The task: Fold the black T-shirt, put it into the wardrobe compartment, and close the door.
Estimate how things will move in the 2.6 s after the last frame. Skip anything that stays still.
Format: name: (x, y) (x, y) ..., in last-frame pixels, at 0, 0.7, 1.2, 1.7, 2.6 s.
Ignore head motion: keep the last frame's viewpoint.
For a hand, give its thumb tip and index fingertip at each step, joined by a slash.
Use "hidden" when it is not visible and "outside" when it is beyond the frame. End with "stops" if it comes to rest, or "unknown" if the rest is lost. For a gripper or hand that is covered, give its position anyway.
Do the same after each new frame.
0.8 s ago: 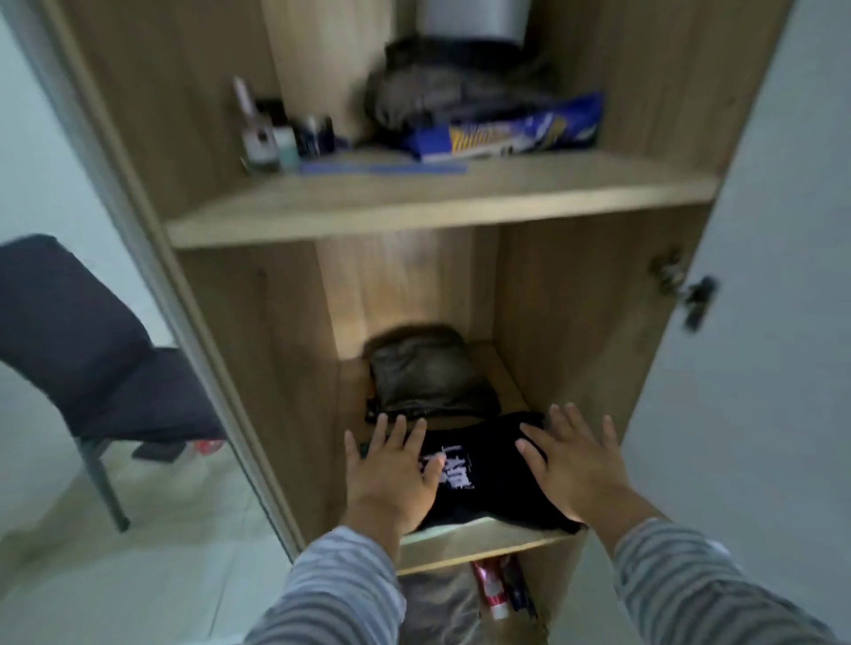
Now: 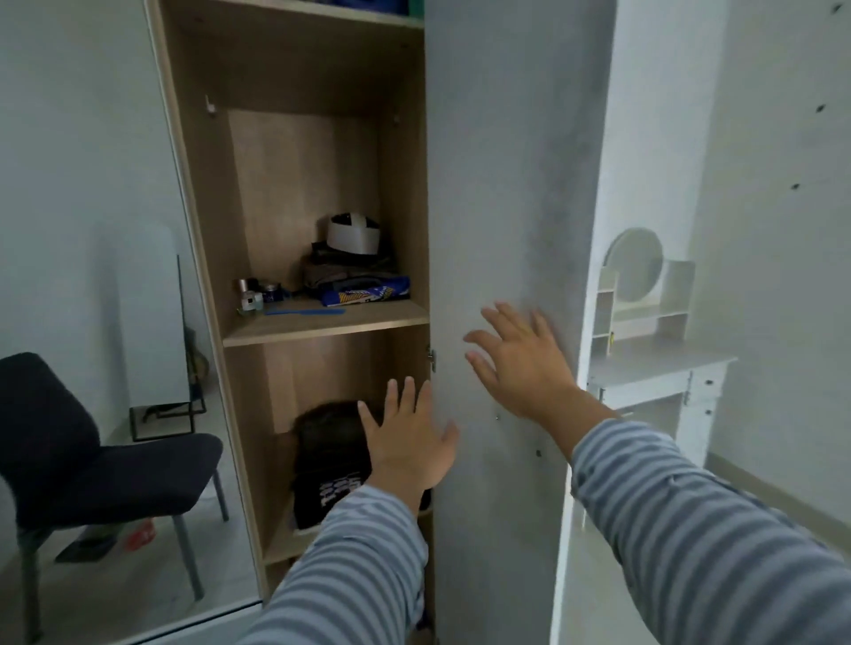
white wardrobe door: (509, 279) (500, 252) (395, 279) (328, 265) (329, 274)
left hand: (455, 412)/(427, 372) (584, 366)/(514, 277) (370, 386)/(307, 301) (232, 354)/(159, 284) (224, 327)/(176, 271)
right hand: (470, 345)/(465, 329) (557, 286)/(587, 232) (353, 309)/(369, 242) (240, 315)/(249, 265) (239, 315)/(239, 270)

